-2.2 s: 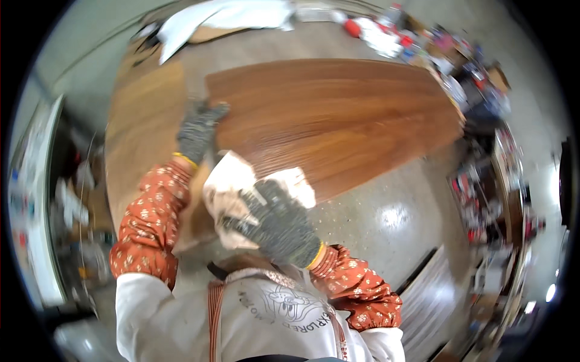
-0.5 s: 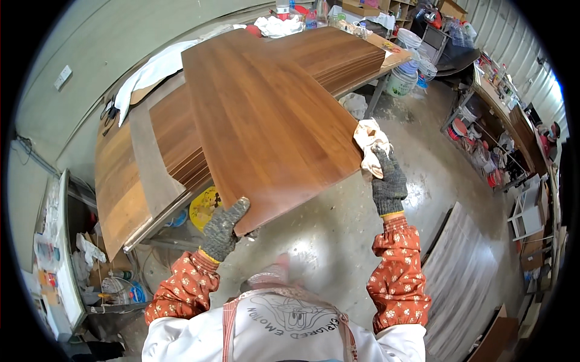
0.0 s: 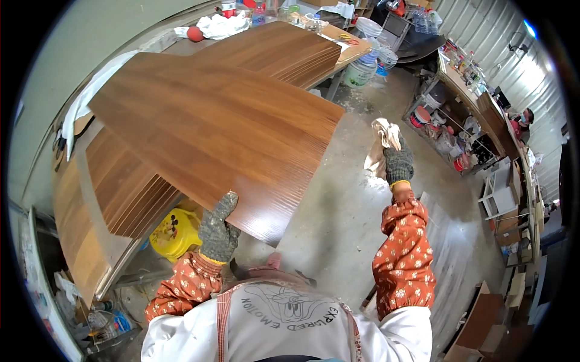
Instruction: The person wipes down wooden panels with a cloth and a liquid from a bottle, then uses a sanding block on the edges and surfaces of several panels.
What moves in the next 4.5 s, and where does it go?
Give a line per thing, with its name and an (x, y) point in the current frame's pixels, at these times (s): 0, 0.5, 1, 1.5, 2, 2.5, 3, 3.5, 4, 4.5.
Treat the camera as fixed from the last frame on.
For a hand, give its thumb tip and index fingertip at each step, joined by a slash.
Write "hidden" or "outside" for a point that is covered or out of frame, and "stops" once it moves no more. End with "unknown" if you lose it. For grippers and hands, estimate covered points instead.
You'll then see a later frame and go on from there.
brown wooden panel: (213, 127) (221, 103) (232, 91) (234, 84) (201, 81) (200, 97) (181, 120) (167, 157) (133, 162) (159, 149)
stained white cloth: (382, 143) (317, 102) (300, 57) (336, 93) (308, 62) (315, 46) (207, 44) (193, 50) (85, 153) (98, 132)
left hand: (236, 212)/(235, 194) (275, 177)/(270, 158) (273, 144)/(258, 142) (306, 112)/(307, 119) (245, 72)/(246, 64) (153, 87)/(147, 94) (113, 152)/(99, 159) (85, 228)/(82, 243) (89, 209)/(83, 227) (97, 224)/(90, 219)
right hand: (374, 135)/(380, 123) (328, 132)/(307, 116) (309, 69)/(295, 59) (356, 111)/(337, 103) (315, 73)/(309, 60) (311, 44)/(312, 37) (212, 48)/(205, 44) (200, 58)/(190, 52) (93, 157)/(86, 157) (101, 138)/(95, 136)

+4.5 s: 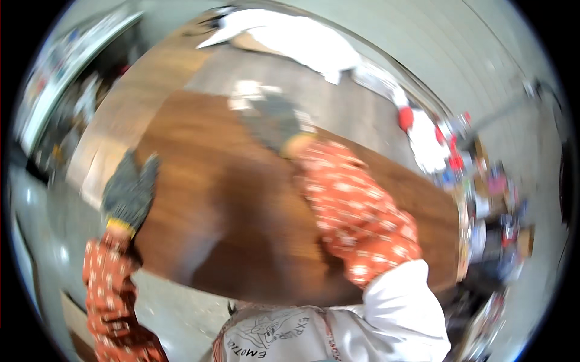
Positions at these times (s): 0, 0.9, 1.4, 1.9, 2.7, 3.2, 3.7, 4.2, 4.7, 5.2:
brown wooden panel: (281, 204) (328, 193) (340, 204) (338, 214) (325, 219) (341, 208) (341, 209) (340, 209) (362, 218) (362, 214)
stained white cloth: (254, 98) (425, 257) (455, 245) (453, 234) (425, 251) (443, 268) (455, 271) (450, 254) (441, 188) (435, 278)
left hand: (143, 173)/(142, 155) (355, 152)/(353, 134) (399, 175)/(394, 156) stops
right hand: (249, 110)/(245, 95) (430, 266)/(422, 252) (446, 256)/(451, 244) (449, 243)/(453, 228) (432, 256)/(439, 241) (440, 270)/(441, 259) (444, 270)/(452, 264) (441, 268)/(445, 257) (437, 196)/(436, 184) (426, 300)/(431, 287)

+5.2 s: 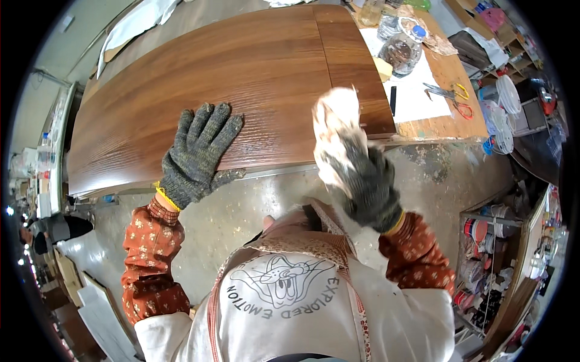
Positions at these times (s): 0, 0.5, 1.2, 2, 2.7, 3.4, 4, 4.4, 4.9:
brown wooden panel: (204, 95) (220, 86) (187, 110) (187, 110) (187, 110) (187, 110) (187, 110) (187, 110) (124, 144)
stained white cloth: (337, 131) (359, 132) (214, 240) (183, 166) (254, 168) (147, 191) (97, 181) (214, 78) (84, 130)
left hand: (241, 170)/(237, 119) (243, 162)/(240, 115) (222, 231)/(213, 200) (222, 177)/(217, 161) (305, 192)/(307, 172) (181, 207)/(175, 196) (124, 166)/(118, 147) (94, 200)/(89, 196) (77, 200)/(77, 201)
right hand: (335, 180)/(331, 151) (347, 166)/(358, 146) (220, 227)/(214, 204) (272, 86)/(263, 66) (237, 107)/(226, 91) (259, 106)/(243, 93) (122, 186)/(96, 170) (232, 69)/(244, 39) (95, 122)/(94, 107)

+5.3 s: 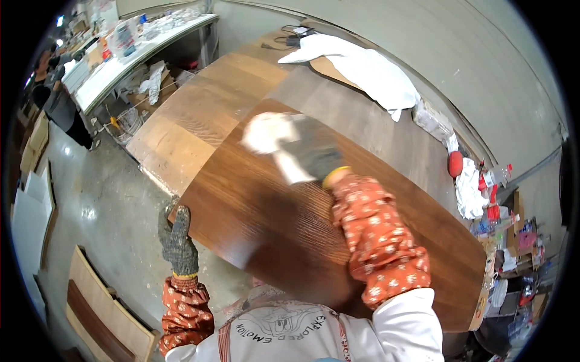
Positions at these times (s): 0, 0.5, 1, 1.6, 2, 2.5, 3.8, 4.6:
brown wooden panel: (317, 213) (318, 208) (356, 214) (404, 268) stops
stained white cloth: (274, 140) (434, 248) (440, 258) (437, 266) (437, 266) (437, 266) hidden hidden
small reddish sanding block: hidden hidden hidden hidden hidden (451, 205) (422, 180) (420, 182)
left hand: (182, 210)/(178, 201) (156, 157)/(153, 151) (224, 174)/(220, 163) (206, 174)/(200, 167) (198, 177)/(193, 169) (214, 184)/(209, 174) (360, 327)/(355, 311) (352, 327)/(346, 309)
right hand: (278, 142)/(288, 130) (437, 250)/(453, 247) (438, 256)/(453, 253) (455, 227)/(458, 222) (461, 237)/(466, 233) (464, 210)/(461, 206) (433, 185)/(430, 175) (432, 178)/(428, 181)

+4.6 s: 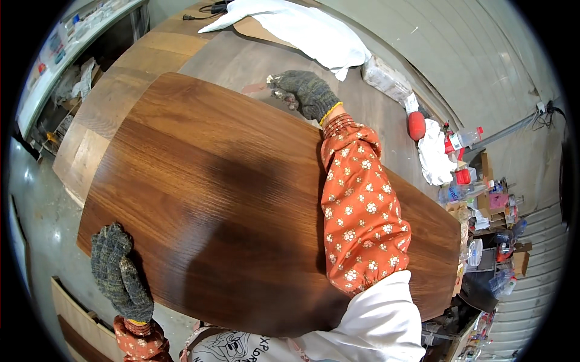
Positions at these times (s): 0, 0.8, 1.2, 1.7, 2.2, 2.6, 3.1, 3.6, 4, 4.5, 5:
brown wooden panel: (267, 208) (267, 208) (267, 208) (261, 205) (268, 201) (274, 200) (280, 198) (272, 204) (272, 218) (268, 217) (263, 216)
small reddish sanding block: (257, 89) (260, 93) (266, 82) (249, 79) (274, 108) (286, 107) (293, 94) (292, 99) (281, 98) (275, 97) (282, 90)
left hand: (124, 262)/(124, 237) (122, 263)/(123, 239) (125, 262)/(124, 239) (124, 244)/(123, 229) (112, 204)/(107, 180) (119, 206)/(123, 174) (126, 211)/(124, 180) (136, 136)/(139, 96) (209, 84)/(209, 65) unknown
right hand: (273, 79)/(272, 86) (271, 85)/(276, 94) (286, 90)/(279, 81) (267, 82)/(267, 88) (297, 135)/(285, 110) (316, 129)/(297, 107) (312, 99)/(311, 96) (301, 106)/(292, 95) (300, 104)/(286, 93) (284, 91)/(290, 100) (289, 85)/(300, 97)

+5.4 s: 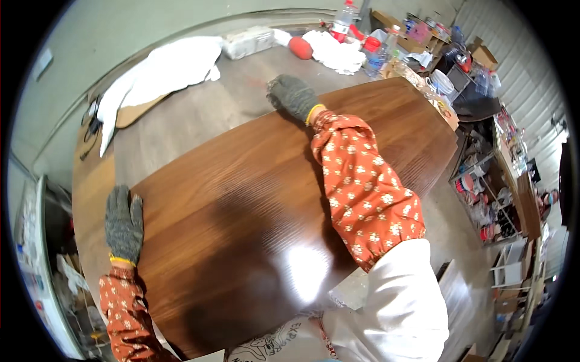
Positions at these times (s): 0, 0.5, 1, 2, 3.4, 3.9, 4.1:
brown wooden panel: (285, 208) (309, 193) (308, 187) (364, 254) (326, 197) stops
small reddish sanding block: (259, 87) (263, 93) (391, 108) (436, 245) (380, 226) (369, 230) (370, 242)
left hand: (139, 208)/(127, 194) (215, 310)/(192, 290) (255, 259)/(238, 241) (314, 353)/(285, 351) (250, 316)/(259, 283) (271, 301)/(278, 268) (273, 303)/(279, 268)
right hand: (271, 93)/(275, 92) (276, 96)/(276, 94) (399, 113)/(395, 110) (436, 263)/(433, 261) (396, 235)/(391, 225) (381, 250)/(379, 235) (389, 254)/(387, 249)

